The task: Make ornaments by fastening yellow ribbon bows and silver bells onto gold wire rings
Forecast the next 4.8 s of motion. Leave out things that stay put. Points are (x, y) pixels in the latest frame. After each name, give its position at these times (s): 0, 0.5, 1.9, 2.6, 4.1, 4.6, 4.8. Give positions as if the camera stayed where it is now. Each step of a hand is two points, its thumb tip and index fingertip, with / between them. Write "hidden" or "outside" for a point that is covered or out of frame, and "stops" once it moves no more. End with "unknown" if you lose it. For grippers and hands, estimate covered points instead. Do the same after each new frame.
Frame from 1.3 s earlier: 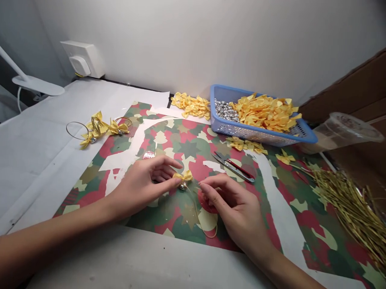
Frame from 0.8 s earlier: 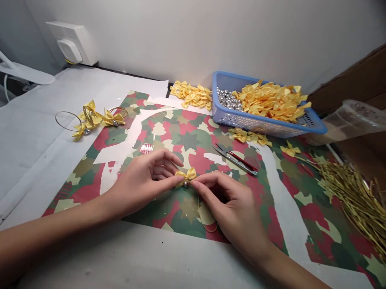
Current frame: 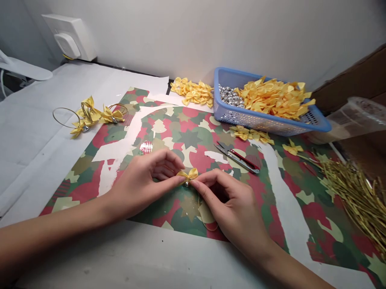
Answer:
left hand: (186, 178)/(182, 173) (178, 179)/(179, 184) (176, 178)/(176, 182) (181, 175)/(164, 178) (176, 175)/(158, 186) (176, 178)/(175, 180) (181, 175)/(178, 178)

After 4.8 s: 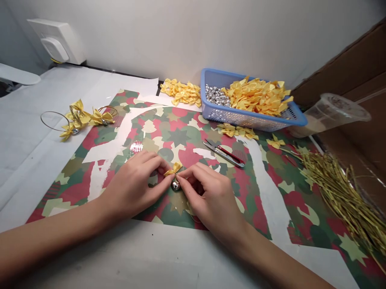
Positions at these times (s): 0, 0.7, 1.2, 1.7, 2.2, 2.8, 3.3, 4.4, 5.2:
yellow ribbon bow with silver bell: (174, 173) (175, 171) (174, 172) (174, 172) (173, 171) (170, 170) (180, 187) stops
left hand: (169, 173)/(166, 176) (168, 170)/(166, 177) (167, 170)/(167, 176) (166, 170)/(167, 175) (163, 171)/(163, 178) (162, 171)/(167, 169) (170, 184)/(173, 189) (172, 185)/(181, 184) (172, 183)/(181, 185)
right hand: (182, 177)/(181, 188) (182, 176)/(179, 185) (181, 175)/(179, 185) (181, 174)/(178, 181) (187, 178)/(187, 184) (200, 180)/(203, 184) (201, 179)/(199, 185) (200, 190)/(191, 191) (205, 190)/(192, 191)

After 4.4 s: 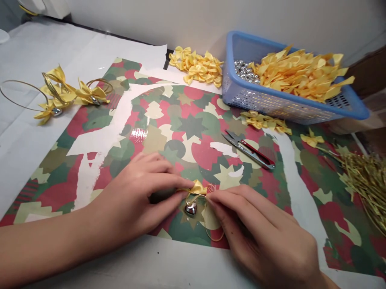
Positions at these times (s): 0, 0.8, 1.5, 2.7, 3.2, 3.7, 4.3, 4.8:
yellow ribbon bow with silver bell: (196, 193) (196, 193) (195, 195) (198, 195) (200, 200) (200, 201) (208, 210) (214, 243)
thin gold thread with needle: (209, 225) (209, 226) (208, 234) (203, 224) hidden hidden (214, 234) (220, 268)
left hand: (183, 190)/(194, 189) (183, 188)/(195, 190) (180, 187)/(189, 187) (186, 225)/(176, 233) (183, 232)/(173, 240) (185, 233)/(170, 244) (170, 228)/(160, 240) (181, 235)/(182, 250)
right hand: (222, 200)/(210, 200) (229, 200)/(210, 200) (223, 213)/(204, 206) (215, 210)/(202, 214) (211, 211)/(201, 227) (210, 216)/(203, 235) (223, 190)/(212, 197) (207, 216)/(207, 222)

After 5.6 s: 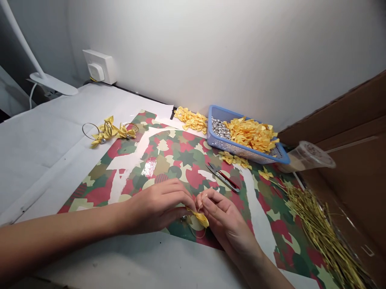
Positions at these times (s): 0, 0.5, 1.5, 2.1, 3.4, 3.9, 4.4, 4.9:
yellow ribbon bow with silver bell: (198, 218) (200, 217) (199, 217) (198, 215) (198, 218) (198, 218) (194, 204) (189, 201)
thin gold thread with needle: (198, 229) (198, 227) (205, 204) (222, 190) (232, 193) (232, 195) (234, 185) (200, 191)
left hand: (192, 208)/(195, 214) (191, 206)/(196, 212) (188, 207)/(193, 214) (188, 205)/(191, 212) (186, 209)/(190, 216) (186, 208)/(191, 215) (185, 202)/(183, 208) (184, 198)/(179, 203)
right hand: (204, 197)/(202, 208) (206, 195)/(204, 207) (216, 189)/(216, 196) (248, 172)/(248, 169) (271, 171)/(276, 172) (272, 170)/(280, 174) (275, 166)/(281, 171) (200, 196)/(199, 200)

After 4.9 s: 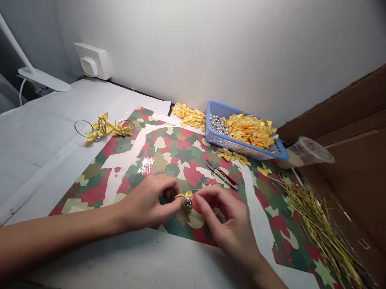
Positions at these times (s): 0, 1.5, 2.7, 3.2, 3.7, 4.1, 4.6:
yellow ribbon bow with silver bell: (186, 199) (195, 208) (188, 209) (187, 207) (186, 204) (185, 201) (184, 201)
thin gold thread with needle: (197, 189) (200, 180) (200, 180) (200, 180) hidden hidden hidden
left hand: (181, 197)/(175, 202) (184, 201)/(185, 205) (183, 195)/(189, 201) (182, 195)/(192, 191) (183, 201)/(189, 199) (185, 199)/(187, 199) (182, 199)/(184, 200)
right hand: (197, 194)/(196, 198) (201, 203)/(192, 200) (196, 208)/(191, 213) (197, 202)/(194, 209) (197, 201)/(195, 210) (196, 202)/(192, 210) (197, 200)/(192, 208)

